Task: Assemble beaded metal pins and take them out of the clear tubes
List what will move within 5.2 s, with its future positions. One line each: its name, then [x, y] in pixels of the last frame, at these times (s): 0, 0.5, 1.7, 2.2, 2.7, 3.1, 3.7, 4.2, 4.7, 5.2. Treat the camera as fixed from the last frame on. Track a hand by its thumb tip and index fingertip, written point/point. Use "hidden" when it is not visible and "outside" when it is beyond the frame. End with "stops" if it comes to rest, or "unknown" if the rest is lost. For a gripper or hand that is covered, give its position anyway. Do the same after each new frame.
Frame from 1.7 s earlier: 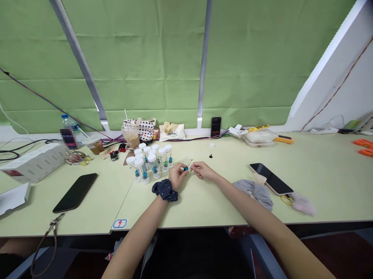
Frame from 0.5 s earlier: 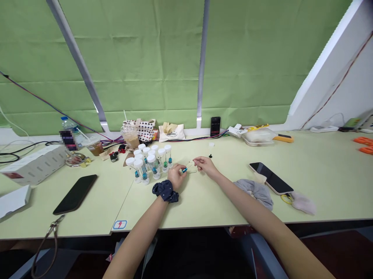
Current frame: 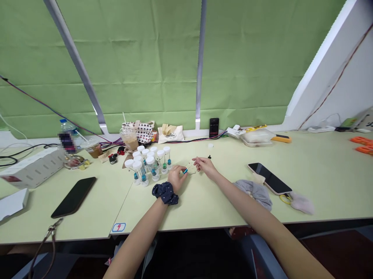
metal pin with teal beads: [185, 170] [184, 169] [187, 170] [187, 169] [191, 172] [191, 171] [189, 171] [187, 171] [184, 167] [176, 164]
small black pin base: [209, 157] hidden [192, 169] [192, 170] [197, 174] [196, 173] [194, 174] [192, 173] [189, 167] [180, 166]
large gray fabric scrunchie: [254, 195] [254, 195] [254, 195] [254, 195] [254, 195] [254, 195] [254, 195] [254, 195] [253, 198] [243, 209]
left hand: [187, 172]/[187, 170] [187, 170]/[182, 168] [188, 172]/[187, 168] [186, 171]/[186, 167] [190, 174]/[190, 169] [189, 173]/[190, 169] [190, 172]/[188, 168] [188, 174]/[185, 170] [186, 169]/[183, 167] [177, 164]/[174, 161]

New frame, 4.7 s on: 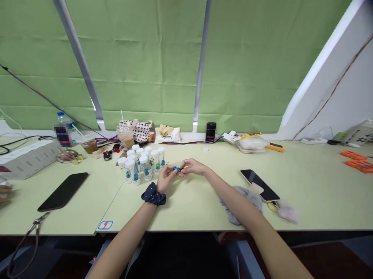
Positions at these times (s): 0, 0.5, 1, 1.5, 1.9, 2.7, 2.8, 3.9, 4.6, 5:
metal pin with teal beads: [177, 169] [169, 165] [175, 169] [177, 171] [176, 172] [179, 173] [179, 173] [178, 173] [179, 176] [180, 177]
small black pin base: [181, 170] [172, 167] [178, 171] [182, 172] [181, 172] [182, 174] [182, 174] [181, 174] [184, 176] [185, 178]
large gray fabric scrunchie: [241, 205] [230, 214] [228, 214] [234, 229] stops
left hand: [178, 171]/[176, 169] [169, 166]/[168, 163] [175, 171]/[174, 168] [178, 175]/[177, 170] [178, 176]/[177, 171] [178, 176]/[177, 172] [178, 176]/[177, 172] [179, 176]/[178, 171] [179, 179]/[178, 173] [179, 180]/[179, 175]
right hand: [183, 173]/[183, 169] [174, 168]/[174, 166] [180, 171]/[180, 169] [183, 172]/[183, 169] [183, 175]/[185, 171] [182, 172]/[183, 176] [182, 172]/[183, 175] [182, 173]/[181, 170] stops

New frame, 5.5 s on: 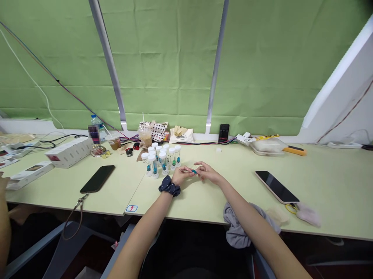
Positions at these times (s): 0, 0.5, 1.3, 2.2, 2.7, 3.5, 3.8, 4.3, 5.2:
left hand: [194, 175]/[191, 174] [195, 176]/[190, 174] [190, 165]/[194, 170] stops

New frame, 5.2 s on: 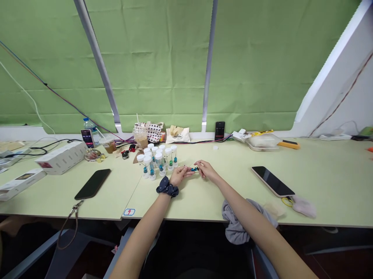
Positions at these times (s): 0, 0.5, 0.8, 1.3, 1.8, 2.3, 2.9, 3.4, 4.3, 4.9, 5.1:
metal pin with teal beads: [194, 169] [194, 171] [192, 170] [192, 168] [194, 170] [194, 171] [194, 173] [194, 173] [196, 169] [207, 162] [208, 161]
small black pin base: [198, 169] [196, 169] [193, 167] [194, 166] [196, 169] [196, 170] [197, 173] [197, 173] [199, 170] [205, 169] [207, 169]
left hand: [188, 166]/[191, 169] [192, 173]/[192, 171] [193, 173]/[193, 172] [192, 171]/[191, 169] [193, 173]/[191, 172] [193, 173]/[191, 173] [194, 174]/[191, 173] [194, 174]/[191, 173] [189, 169]/[192, 166] [186, 170]/[187, 162] [185, 171]/[186, 164]
right hand: [196, 163]/[194, 165] [195, 164]/[194, 166] [194, 168]/[191, 165] [195, 166]/[195, 161] [195, 163]/[199, 173] [195, 165]/[196, 169] [195, 167]/[194, 165] [194, 169]/[194, 166] [193, 170]/[190, 164] [204, 156]/[201, 166] [206, 155]/[202, 167]

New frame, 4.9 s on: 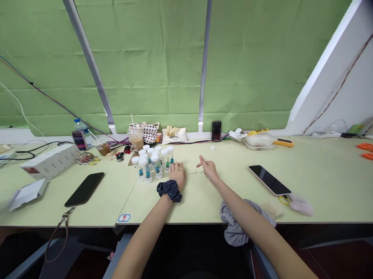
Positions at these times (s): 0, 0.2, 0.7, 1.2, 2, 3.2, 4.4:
metal pin with teal beads: [205, 163] [206, 162] [209, 167] [208, 163] [206, 164] [195, 167] [185, 163]
small black pin base: [203, 170] [205, 170] [210, 169] [212, 163] [209, 164] [198, 166] [186, 162]
clear plastic tube: hidden hidden [188, 164] [196, 169] [195, 170] [194, 168] [185, 164]
left hand: [183, 172]/[184, 163] [182, 172]/[183, 165] [182, 172]/[183, 164] [191, 176]/[193, 169] [192, 176]/[193, 168] [190, 173]/[190, 167] [185, 167]/[183, 163]
right hand: [201, 157]/[199, 167] [204, 155]/[199, 168] [209, 158]/[207, 162] [216, 156]/[215, 157] [212, 158]/[210, 156] [201, 158]/[203, 155] [208, 151]/[209, 146]

